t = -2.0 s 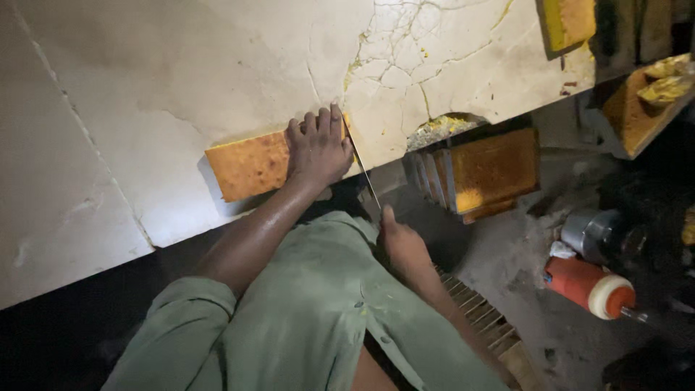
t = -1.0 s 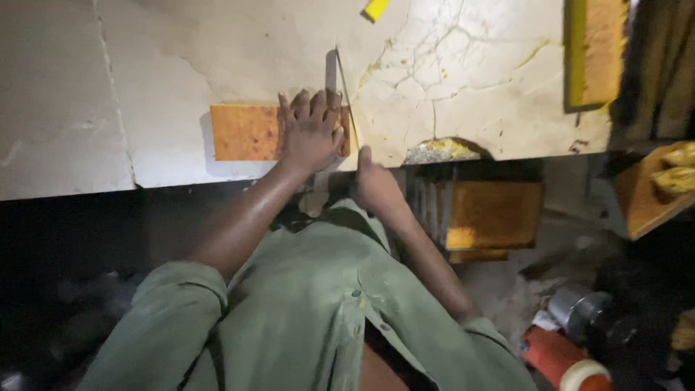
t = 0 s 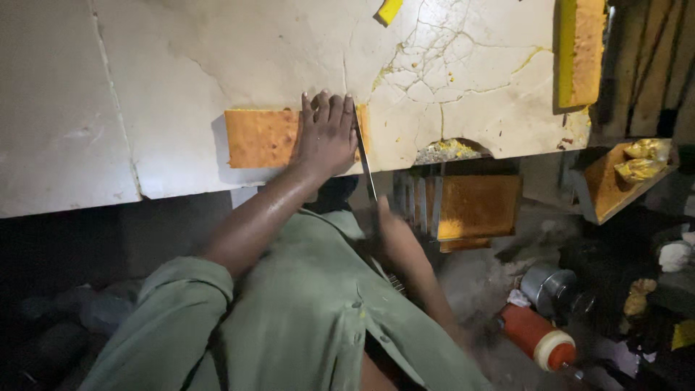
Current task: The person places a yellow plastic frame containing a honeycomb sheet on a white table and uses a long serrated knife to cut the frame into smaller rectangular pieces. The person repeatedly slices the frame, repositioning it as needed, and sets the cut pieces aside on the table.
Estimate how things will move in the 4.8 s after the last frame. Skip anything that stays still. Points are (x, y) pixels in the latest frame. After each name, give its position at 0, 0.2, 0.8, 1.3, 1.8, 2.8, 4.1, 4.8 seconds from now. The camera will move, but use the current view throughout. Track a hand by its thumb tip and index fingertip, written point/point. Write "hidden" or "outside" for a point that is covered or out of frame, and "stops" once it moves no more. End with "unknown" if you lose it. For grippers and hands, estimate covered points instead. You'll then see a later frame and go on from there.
long serrated knife: (365, 157) (354, 137) (351, 135) (357, 164) (343, 122) (334, 110) (325, 100) (311, 88)
left hand: (354, 136)/(345, 96) (353, 135)/(344, 96) (348, 134)/(339, 96) (344, 136)/(335, 97) (339, 132)/(329, 93) (333, 130)/(321, 94) (321, 128)/(309, 89) (313, 127)/(300, 89)
right hand: (362, 224)/(375, 193) (360, 212)/(370, 182) (353, 221)/(368, 185) (352, 241)/(369, 191) (339, 208)/(361, 169) (341, 194)/(352, 159) (324, 185)/(341, 150) (308, 176)/(323, 142)

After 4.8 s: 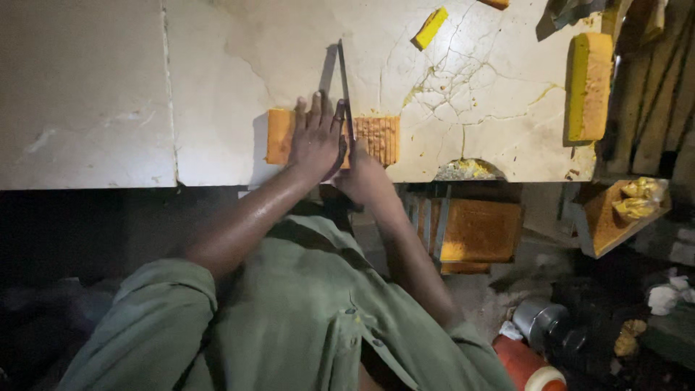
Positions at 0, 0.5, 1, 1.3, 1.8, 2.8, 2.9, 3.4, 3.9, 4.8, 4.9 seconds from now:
long serrated knife: (346, 100) (345, 124) (345, 165) (336, 93) (336, 121) (325, 128) (332, 166) (321, 93) (323, 125) (310, 93) (316, 140)
left hand: (345, 136)/(338, 100) (342, 139)/(334, 102) (339, 141)/(330, 104) (333, 135)/(327, 99) (332, 137)/(324, 99) (320, 132)/(314, 96) (322, 134)/(314, 98) (320, 136)/(312, 100) (320, 141)/(313, 104) (310, 135)/(304, 98) (311, 138)/(305, 101)
right hand: (333, 183)/(350, 152) (336, 207)/(356, 177) (340, 237)/(356, 202) (327, 182)/(348, 153) (333, 200)/(349, 169) (317, 216)/(339, 172) (330, 241)/(348, 198) (318, 178)/(333, 148) (319, 210)/(339, 173) (308, 190)/(322, 159) (317, 226)/(335, 186)

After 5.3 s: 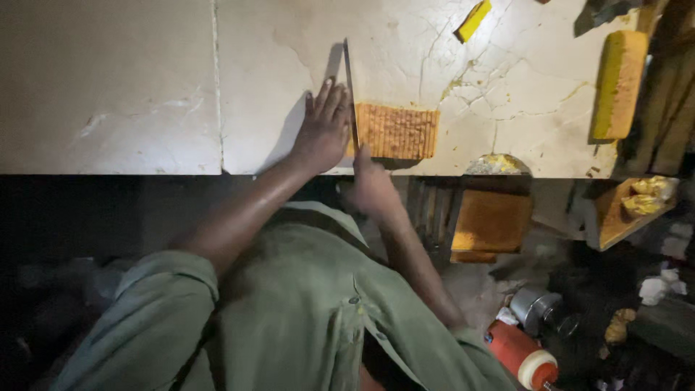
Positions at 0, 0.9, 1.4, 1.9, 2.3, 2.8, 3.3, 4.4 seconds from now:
long serrated knife: (351, 98) (343, 106) (341, 79) (337, 122) (339, 147) (330, 70) (329, 114) (321, 129)
left hand: (348, 128)/(345, 89) (338, 125)/(336, 88) (334, 125)/(332, 83) (334, 126)/(328, 84) (330, 124)/(327, 84) (324, 122)/(322, 82) (324, 126)/(321, 86) (314, 129)/(311, 94)
right hand: (344, 182)/(361, 151) (342, 197)/(362, 157) (333, 168)/(350, 134) (330, 203)/(347, 168) (326, 227)/(340, 188) (319, 165)/(337, 135) (317, 204)/(337, 167) (306, 209)/(322, 179)

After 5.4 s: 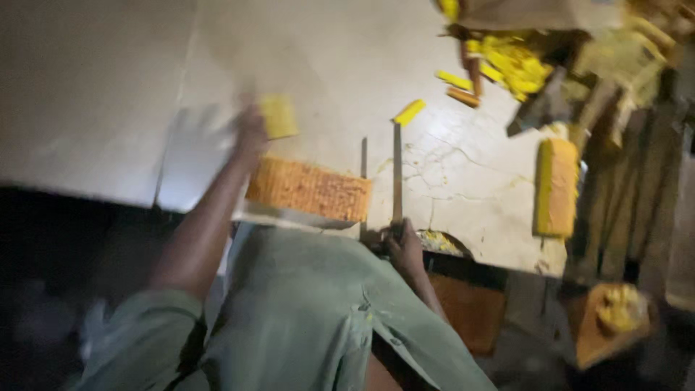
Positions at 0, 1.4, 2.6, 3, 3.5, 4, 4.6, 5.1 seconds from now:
long serrated knife: (397, 179) outside (396, 243) (487, 300) (508, 320) (489, 227) (390, 233) (354, 222)
speckled orange-brown rectangular block: (309, 189) outside hidden hidden hidden hidden hidden hidden
golden-orange rectangular block: (556, 188) (556, 188) (556, 188) (556, 188) (530, 192) (395, 186) (275, 164) (287, 190)
right hand: (388, 236)/(392, 227) outside (394, 299)/(402, 294) (469, 336)/(474, 338) (489, 349)/(486, 351) (481, 275)/(483, 272) (383, 287)/(387, 277) (340, 287)/(346, 272)

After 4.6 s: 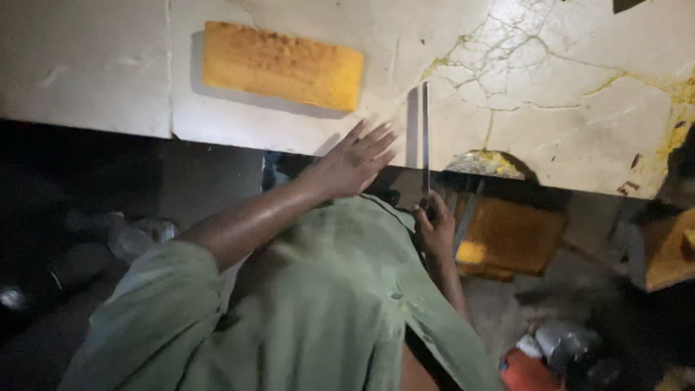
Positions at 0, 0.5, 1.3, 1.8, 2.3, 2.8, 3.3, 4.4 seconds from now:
long serrated knife: (426, 147) (382, 135) (362, 160) (391, 138) (401, 126) (385, 130) (367, 105) (356, 111)
golden-orange rectangular block: (282, 66) (300, 99) (282, 105) (277, 103) (277, 102) (288, 113) (288, 114) (292, 111)
narrow yellow end slice: hidden hidden (357, 106) (362, 101) (390, 60) hidden hidden hidden
left hand: (366, 172)/(384, 151) (351, 137)/(364, 70) (354, 120)/(349, 83) (355, 149)/(365, 118) (331, 134)/(342, 76) (356, 123)/(355, 81) (354, 121)/(353, 85) (351, 116)/(348, 76)
right hand: (416, 208)/(421, 197) (367, 208)/(373, 192) (351, 226)/(366, 206) (360, 201)/(370, 195) (371, 197)/(383, 188) (373, 192)/(387, 173) (359, 162)/(373, 143) (336, 203)/(364, 168)

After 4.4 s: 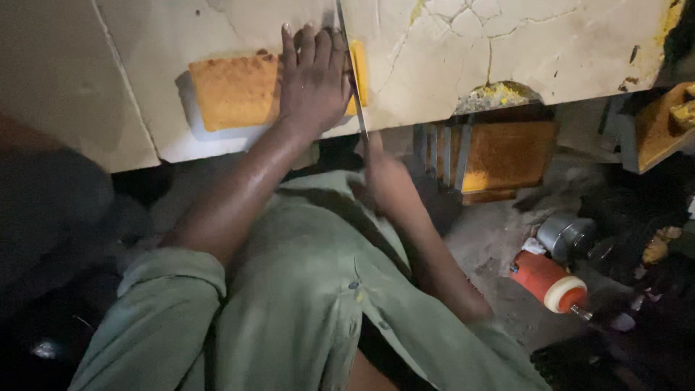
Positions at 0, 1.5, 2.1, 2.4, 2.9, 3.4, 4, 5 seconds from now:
long serrated knife: (352, 71) (349, 111) (350, 114) (329, 30) (330, 83) (337, 109) (316, 59) (312, 60)
left hand: (346, 76)/(332, 32) (337, 76)/(322, 27) (332, 75)/(318, 28) (329, 69)/(313, 21) (327, 75)/(310, 26) (322, 75)/(305, 26) (315, 73)/(298, 25) (308, 75)/(288, 26)
right hand: (355, 175)/(374, 131) (352, 195)/(366, 150) (354, 199)/(368, 155) (337, 139)/(354, 95) (335, 185)/(358, 142) (337, 201)/(357, 151) (325, 167)/(347, 117) (326, 161)/(338, 121)

